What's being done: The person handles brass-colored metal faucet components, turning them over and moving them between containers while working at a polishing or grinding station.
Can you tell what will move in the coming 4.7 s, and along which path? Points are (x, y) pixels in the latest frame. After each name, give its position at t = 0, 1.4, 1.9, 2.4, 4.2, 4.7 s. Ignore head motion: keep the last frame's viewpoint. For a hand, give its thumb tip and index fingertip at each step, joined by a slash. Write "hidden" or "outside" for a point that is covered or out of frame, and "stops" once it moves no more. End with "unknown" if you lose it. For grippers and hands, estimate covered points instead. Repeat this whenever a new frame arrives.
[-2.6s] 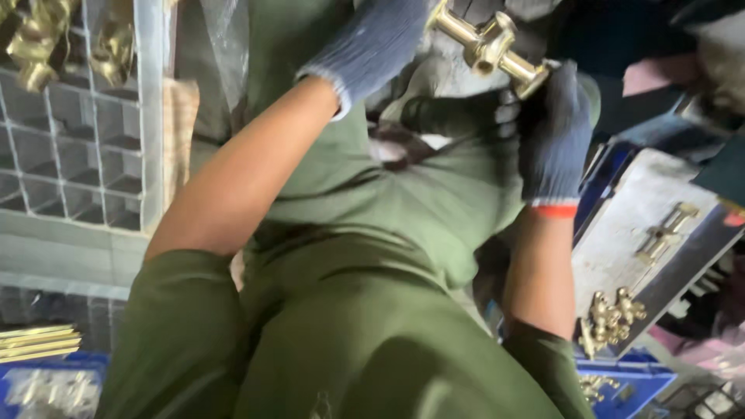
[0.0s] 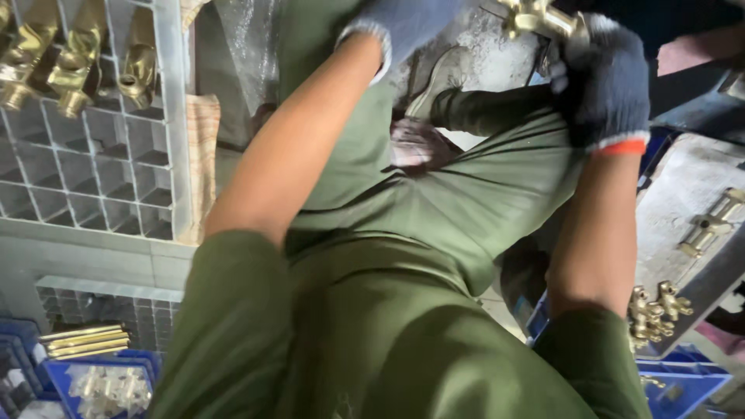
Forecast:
cross-shaped brass faucet body: (530, 14) hidden (535, 15) (526, 21) (442, 3) (441, 5)

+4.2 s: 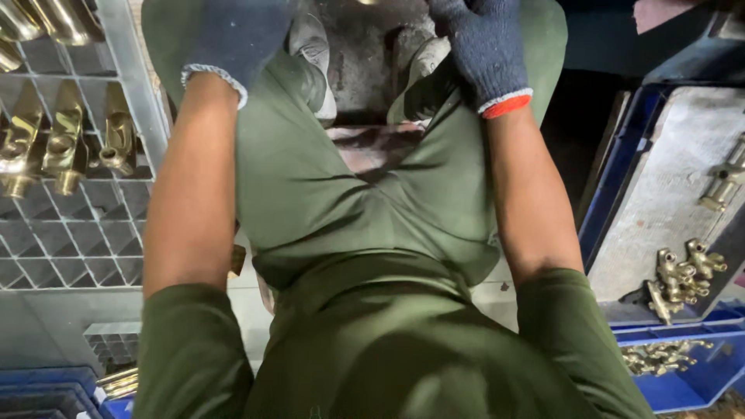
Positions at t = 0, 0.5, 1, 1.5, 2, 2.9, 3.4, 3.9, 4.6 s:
cross-shaped brass faucet body: (369, 2) (361, 6) outside (450, 13) (406, 85) (373, 6) outside (456, 5) (418, 4)
right hand: outside/(443, 3) (428, 19)/(429, 28) outside (493, 44)/(497, 17) (472, 112)/(499, 54) (446, 17)/(444, 24) (498, 24)/outside (499, 22)/(486, 23) (402, 29)/outside

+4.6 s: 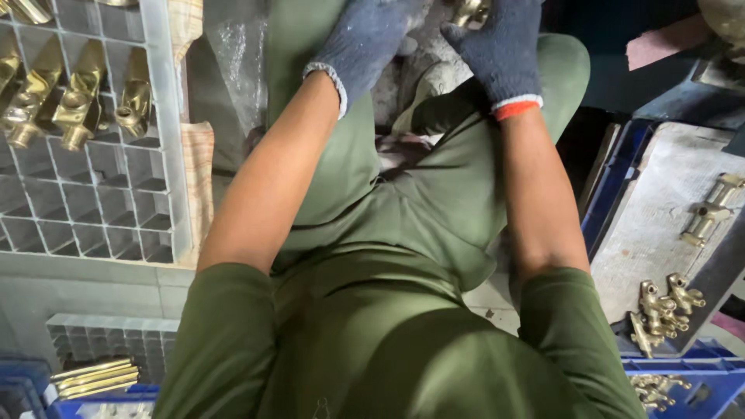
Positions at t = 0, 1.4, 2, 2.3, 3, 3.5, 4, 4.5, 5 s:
cross-shaped brass faucet body: (469, 10) (467, 210) (479, 23) (461, 21) (426, 55) (456, 123) (448, 142) (471, 16) (447, 25)
left hand: (421, 8)/(428, 8) (473, 255)/(521, 189) (439, 29)/(428, 20) (427, 12)/outside outside (488, 135)/(465, 90) (435, 213)/(421, 179) (424, 22)/(432, 4) (412, 3)/outside
right hand: (445, 34)/outside (449, 199)/(489, 134) (467, 39)/(493, 8) (446, 42)/(463, 5) (439, 67)/(418, 41) (440, 139)/(472, 98) (480, 141)/(434, 128) (463, 31)/outside (440, 56)/(439, 34)

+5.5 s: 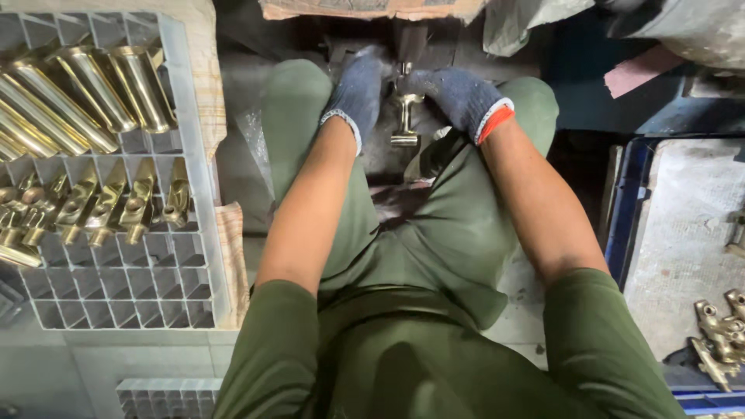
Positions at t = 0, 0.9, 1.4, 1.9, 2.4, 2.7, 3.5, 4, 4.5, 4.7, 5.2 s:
cross-shaped brass faucet body: (406, 95) (439, 231) (434, 49) (402, 97) (410, 113) (440, 168) (498, 260) (512, 278) (505, 268) (499, 264) (495, 248)
left hand: (388, 54)/(392, 55) (427, 251)/(457, 182) (402, 55)/(409, 53) (381, 60)/(389, 55) (419, 127)/(398, 105) (478, 177)/(431, 131) (511, 286)/(537, 224) (533, 305)/(575, 245) (543, 303)/(571, 242) (540, 298)/(564, 239) (521, 269)/(556, 222)
right hand: (424, 103)/(403, 90) (427, 262)/(422, 178) (418, 82)/(436, 34) (396, 106)/(401, 103) (403, 147)/(423, 111) (423, 187)/(476, 131) (462, 216)/(450, 194) (476, 222)/(461, 203) (478, 219)/(463, 202) (478, 218)/(463, 203) (487, 224)/(489, 206)

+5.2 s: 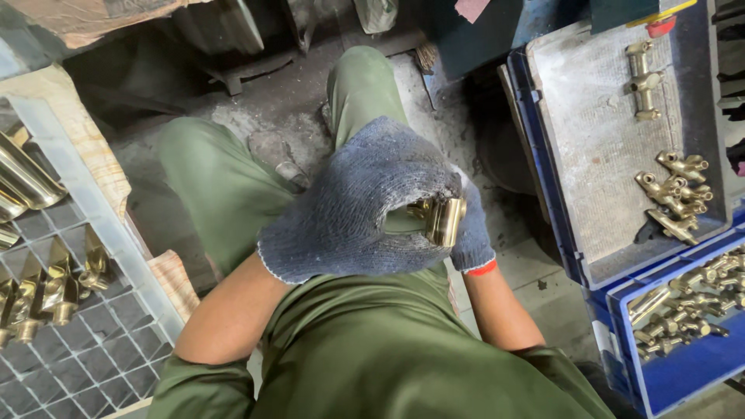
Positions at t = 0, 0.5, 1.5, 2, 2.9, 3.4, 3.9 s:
cross-shaped brass faucet body: (440, 218) (418, 175) (395, 197) (393, 197) (393, 208) (399, 202) (409, 197)
left hand: (442, 240)/(448, 186) (366, 193)/(344, 139) (379, 189)/(378, 161) (375, 193)/(372, 164) (392, 212)/(393, 175) (375, 217)/(365, 174) (376, 250)/(352, 235)
right hand: (437, 193)/(433, 175) (465, 208)/(474, 161) (411, 240)/(466, 155) (409, 235)/(464, 152) (392, 250)/(436, 158) (431, 234)/(474, 141) (483, 161)/(472, 93)

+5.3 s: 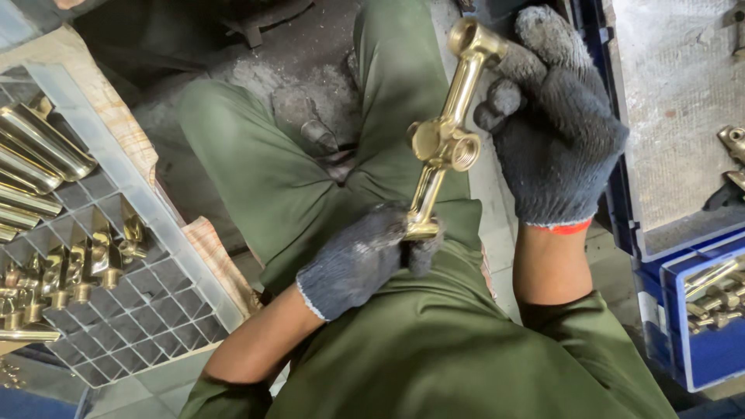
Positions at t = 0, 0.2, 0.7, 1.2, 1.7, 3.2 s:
cross-shaped brass faucet body: (443, 144) (466, 138) (485, 150) (499, 152) (447, 166) (453, 152)
left hand: (419, 220)/(432, 241) (437, 220)/(452, 231) (454, 234)/(460, 230) (463, 230)/(441, 202) (427, 125)/(415, 87) (418, 25)/(472, 25)
right hand: (568, 77)/(540, 29) (550, 77)/(544, 25) (589, 87)/(566, 50) (600, 99)/(586, 78) (468, 231)/(484, 167) (433, 222)/(495, 178)

